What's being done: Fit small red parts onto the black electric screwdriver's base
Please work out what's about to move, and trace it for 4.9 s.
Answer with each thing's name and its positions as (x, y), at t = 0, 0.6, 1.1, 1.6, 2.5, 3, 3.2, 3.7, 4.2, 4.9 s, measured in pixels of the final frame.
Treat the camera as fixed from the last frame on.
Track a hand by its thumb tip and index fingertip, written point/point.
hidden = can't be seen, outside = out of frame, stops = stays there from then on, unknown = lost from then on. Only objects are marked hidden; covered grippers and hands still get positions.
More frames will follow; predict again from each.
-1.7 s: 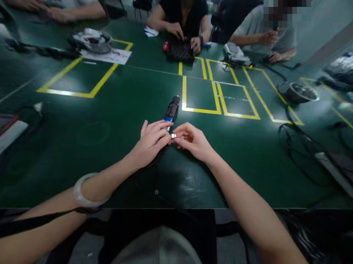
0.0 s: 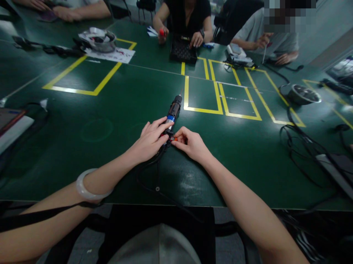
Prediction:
black electric screwdriver: (171, 119) (171, 119) (170, 119) (171, 119) (94, 84) (82, 82) (78, 82) (95, 91) (167, 119) (181, 123)
small red switch part: (174, 139) (172, 140) (170, 139) (171, 139) (94, 100) (86, 98) (83, 97) (98, 104) (166, 137) (177, 140)
left hand: (167, 134)/(173, 124) (169, 135)/(173, 124) (171, 143)/(174, 124) (174, 142)/(174, 130) (108, 100)/(99, 94) unknown
right hand: (172, 143)/(176, 141) (173, 141)/(175, 141) (174, 142)/(174, 140) (179, 142)/(175, 136) (180, 137)/(177, 138) (180, 138)/(177, 139) (180, 138)/(176, 139) (179, 138)/(176, 139) (176, 140)/(174, 140) (176, 144)/(178, 141)

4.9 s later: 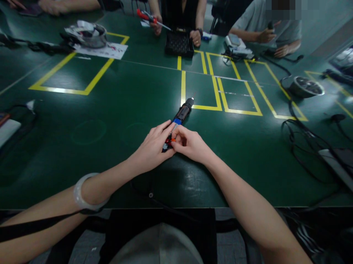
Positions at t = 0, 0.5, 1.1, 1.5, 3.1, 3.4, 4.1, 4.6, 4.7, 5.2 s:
black electric screwdriver: (177, 122) (176, 122) (175, 122) (175, 122) hidden (74, 78) (94, 89) (109, 98) (123, 103) (162, 115)
small red switch part: (173, 140) (176, 143) (174, 144) (172, 145) hidden (76, 94) (98, 104) (114, 112) (126, 117) (171, 141)
right hand: (173, 145)/(175, 141) (180, 146)/(176, 139) (176, 149)/(178, 146) (177, 148)/(175, 144) (185, 138)/(177, 139) (185, 139)/(177, 140) (183, 139)/(176, 141) stops

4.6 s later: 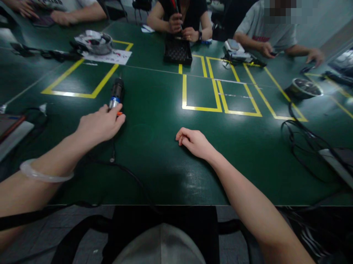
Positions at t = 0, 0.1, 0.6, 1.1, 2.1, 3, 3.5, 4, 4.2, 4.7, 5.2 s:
black electric screwdriver: (115, 100) (128, 105) (165, 116) (162, 117) stops
small red switch part: (120, 114) (131, 119) (173, 141) (170, 145) (174, 138) (172, 136) (168, 134) (167, 135) (167, 136) (163, 135) (161, 135)
left hand: (126, 114)/(121, 105) (138, 120)/(133, 110) (177, 143)/(176, 139) (177, 149)/(171, 149) (171, 140)/(172, 143) (145, 115)/(149, 112) (138, 115)/(136, 112) (141, 118)/(143, 116) (143, 119)/(147, 117) (147, 121)/(154, 123) (148, 122)/(154, 123)
right hand: (184, 139)/(177, 142) (184, 139)/(177, 142) (182, 139)/(178, 141) (168, 147)/(173, 143) (172, 145)/(172, 136) (172, 140)/(173, 135) (168, 139)/(169, 136) (166, 140)/(168, 137) (166, 140)/(167, 137) (165, 140)/(166, 137) (164, 138)/(164, 138)

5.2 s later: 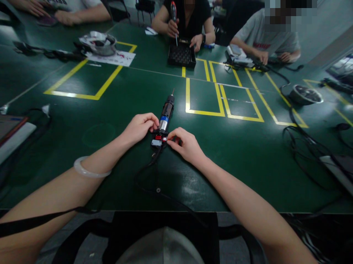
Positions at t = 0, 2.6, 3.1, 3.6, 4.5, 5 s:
black electric screwdriver: (164, 121) (164, 121) (154, 114) (142, 110) (119, 101) (180, 119)
small red switch part: (166, 139) (164, 140) (153, 133) (141, 126) (119, 113) (175, 134)
right hand: (169, 142)/(169, 142) (170, 143)/(166, 143) (174, 141)/(169, 138) (173, 141)/(170, 142) (171, 142)/(168, 142) (177, 135)/(179, 136)

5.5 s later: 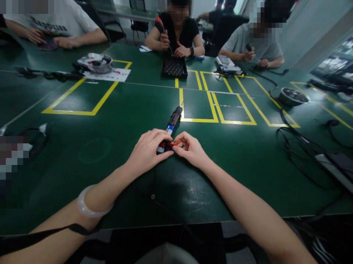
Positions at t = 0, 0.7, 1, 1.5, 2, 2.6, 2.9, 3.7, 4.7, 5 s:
black electric screwdriver: (170, 128) (171, 129) (171, 129) (171, 130) (171, 129) (170, 129) (146, 122) (79, 102) (106, 114) (143, 127)
small red switch part: (174, 144) (175, 148) (175, 148) (174, 150) (173, 148) (167, 147) (144, 139) hidden (112, 126) (149, 142)
left hand: (171, 149)/(169, 141) (165, 145)/(170, 133) (168, 147)/(172, 135) (173, 151)/(175, 139) (172, 151)/(175, 138) (171, 150)/(172, 141) (150, 141)/(149, 133) (93, 118)/(85, 107) (119, 127)/(113, 118) (155, 144)/(151, 133)
right hand: (172, 148)/(176, 144) (176, 152)/(177, 149) (176, 152)/(177, 150) (177, 153)/(176, 150) (176, 151)/(177, 153) (179, 147)/(177, 149) stops

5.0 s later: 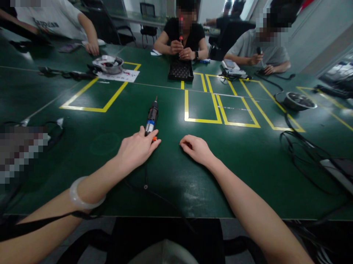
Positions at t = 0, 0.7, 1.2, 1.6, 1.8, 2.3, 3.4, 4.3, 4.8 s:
black electric screwdriver: (150, 124) (172, 128) (172, 128) (172, 128) (172, 128) (170, 128) (171, 128) (168, 128) (135, 117)
small red switch part: (155, 139) (167, 142) (178, 145) (178, 143) (178, 142) (176, 144) (173, 145) (166, 146) (134, 131)
left hand: (161, 140)/(157, 130) (179, 153)/(173, 152) (177, 146)/(176, 148) (174, 143)/(174, 147) (168, 142)/(175, 137) (166, 145)/(174, 135) (170, 146)/(175, 136) (170, 147)/(171, 140) (140, 133)/(139, 126)
right hand: (182, 145)/(181, 147) (173, 151)/(177, 147) (177, 145)/(179, 144) (177, 148)/(178, 143) (178, 146)/(179, 143) (175, 148)/(175, 145) (173, 148)/(174, 147) (177, 146)/(176, 145) (179, 145)/(177, 146)

